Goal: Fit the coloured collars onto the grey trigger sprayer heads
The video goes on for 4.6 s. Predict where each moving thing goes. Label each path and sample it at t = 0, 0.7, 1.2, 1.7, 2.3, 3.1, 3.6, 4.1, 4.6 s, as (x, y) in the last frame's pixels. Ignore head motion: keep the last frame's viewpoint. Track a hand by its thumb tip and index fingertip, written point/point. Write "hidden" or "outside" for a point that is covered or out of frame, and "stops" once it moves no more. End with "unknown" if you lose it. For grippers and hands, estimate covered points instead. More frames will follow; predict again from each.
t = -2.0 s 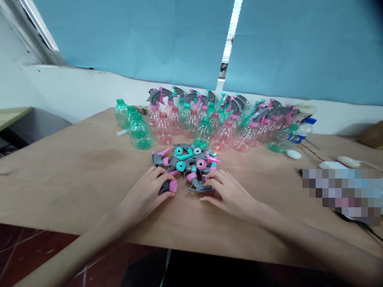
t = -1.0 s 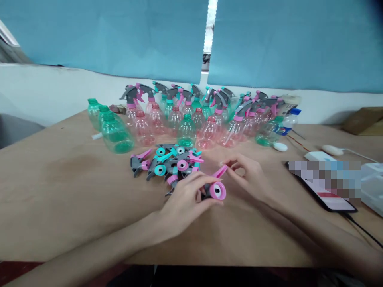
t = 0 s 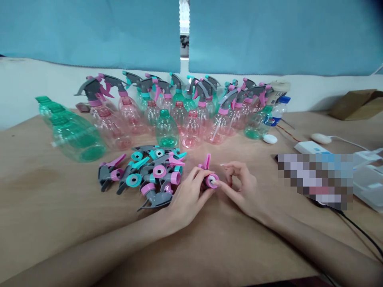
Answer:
small white gasket disc: (212, 181) (212, 181) (212, 180) (211, 179) (212, 181) (214, 185) (216, 187) (216, 186) (220, 188)
left hand: (212, 187)/(216, 179) (212, 188)/(214, 179) (210, 186)/(215, 178) (210, 185)/(214, 177) (209, 187)/(216, 179) (209, 189)/(218, 185) (215, 192)/(219, 187) (214, 192)/(220, 187) (213, 192)/(220, 183)
right hand: (218, 182)/(222, 168) (211, 190)/(212, 179) (212, 188)/(212, 179) (213, 187)/(210, 178) (211, 189)/(210, 181) (212, 191)/(215, 191) (212, 195)/(215, 188) (212, 195)/(217, 187) (212, 195)/(221, 193)

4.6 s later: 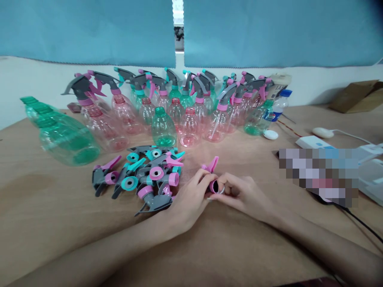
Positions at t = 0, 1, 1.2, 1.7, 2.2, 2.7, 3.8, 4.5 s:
small white gasket disc: (221, 189) (227, 167) (227, 167) (223, 169) (219, 177) (217, 185) (215, 184) hidden
left hand: (214, 193)/(221, 184) (218, 192)/(220, 182) (218, 194)/(221, 182) (214, 190)/(218, 178) (218, 192)/(219, 180) (218, 193)/(221, 176) (212, 192)/(221, 176) (213, 192)/(219, 182)
right hand: (213, 197)/(222, 195) (227, 167)/(219, 164) (227, 164)/(220, 158) (223, 168)/(220, 166) (222, 176)/(220, 175) (223, 177)/(217, 175) (224, 188)/(217, 179) (222, 189)/(215, 171)

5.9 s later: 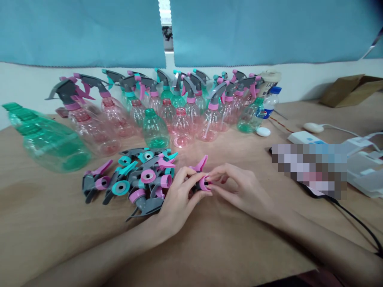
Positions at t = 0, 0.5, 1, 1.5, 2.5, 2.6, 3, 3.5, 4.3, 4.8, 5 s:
grey sprayer head with pink collar: (200, 183) (199, 182) (203, 182) (234, 147) (232, 151) stops
grey sprayer head with pink collar: (144, 203) (144, 203) (144, 203) (144, 203) (150, 209) (153, 209) (151, 232) (167, 242) (213, 188) (200, 182) (200, 182)
small white gasket disc: hidden hidden hidden hidden hidden hidden hidden hidden (217, 189) (200, 184) (201, 185)
left hand: (209, 190)/(211, 179) (206, 189)/(208, 177) (207, 190)/(208, 178) (203, 190)/(208, 180) (153, 218)/(158, 206) (152, 221)/(157, 209) (151, 267)/(166, 251) (161, 251)/(160, 234) (212, 196)/(221, 187) (201, 190)/(207, 177) (201, 190)/(208, 178)
right hand: (213, 187)/(209, 181) (212, 188)/(209, 186) (204, 201)/(206, 176) (229, 154)/(231, 143) (207, 182)/(203, 181) (200, 191)/(196, 191) (166, 268)/(157, 234) (172, 286)/(163, 239) (206, 233)/(198, 191) (205, 196)/(195, 181) (205, 193)/(199, 183)

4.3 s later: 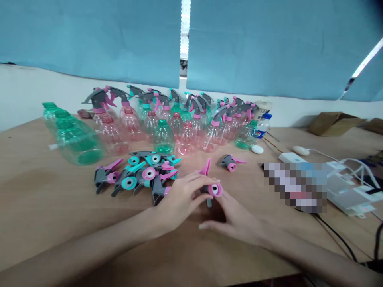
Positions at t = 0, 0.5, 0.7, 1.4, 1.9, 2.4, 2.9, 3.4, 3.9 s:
grey sprayer head with pink collar: (211, 188) (200, 184) (200, 184) (201, 184) (202, 183) (205, 187) (208, 188) stops
small white gasket disc: (215, 189) (200, 186) (201, 186) (204, 186) (205, 186) (207, 190) (210, 191) stops
left hand: (210, 195)/(218, 187) (201, 192)/(206, 180) (200, 191)/(207, 180) (203, 194)/(207, 182) (200, 192)/(207, 181) (202, 193)/(209, 188) (199, 194)/(210, 191) (203, 198)/(211, 193) (203, 198)/(210, 192)
right hand: (202, 228)/(199, 190) (204, 197)/(196, 183) (204, 194)/(199, 185) (204, 197)/(205, 184) (205, 196)/(204, 185) (205, 198)/(205, 188) (205, 197)/(207, 190) (207, 199)/(221, 201) (207, 199)/(210, 193)

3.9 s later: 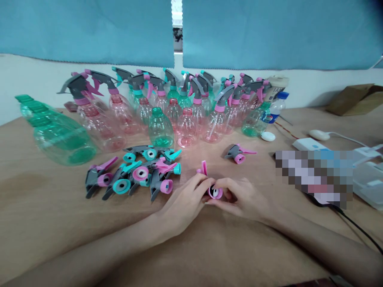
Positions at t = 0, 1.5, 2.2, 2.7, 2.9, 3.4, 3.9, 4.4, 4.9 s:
small white gasket disc: (215, 192) (228, 170) (215, 190) (214, 191) (214, 190) (215, 192) stops
right hand: (212, 201)/(216, 193) (226, 174)/(224, 170) (216, 193)/(217, 192) (221, 181)/(220, 177) (223, 182)/(223, 180) (224, 192)/(220, 188) (223, 195)/(218, 190) (222, 196)/(219, 189) (219, 194)/(216, 192)

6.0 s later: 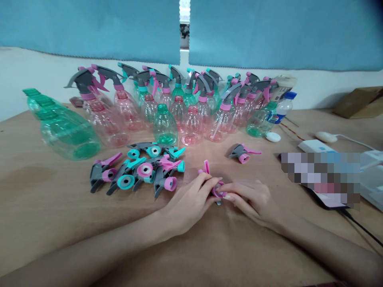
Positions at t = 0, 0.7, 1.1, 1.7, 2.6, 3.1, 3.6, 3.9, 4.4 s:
grey sprayer head with pink collar: (216, 188) (215, 186) (219, 190) (265, 159) (264, 159) (268, 161) stops
grey sprayer head with pink collar: (164, 183) (164, 183) (164, 183) (164, 183) (165, 185) (170, 190) (204, 178) stops
small white gasket disc: hidden (217, 187) (221, 192) (266, 159) hidden hidden hidden hidden hidden
left hand: (220, 198)/(221, 185) (214, 195)/(220, 180) (212, 195)/(221, 180) (209, 193)/(218, 187) (177, 197)/(185, 192) (176, 199)/(178, 188) (211, 190)/(209, 179) (214, 186)/(213, 175) (212, 187)/(212, 175)
right hand: (228, 193)/(218, 195) (218, 203)/(217, 192) (216, 203)/(218, 188) (257, 164)/(262, 155) (254, 166)/(253, 159) (235, 191)/(231, 185) (233, 178)/(229, 174) (217, 188)/(214, 180) (215, 193)/(211, 178)

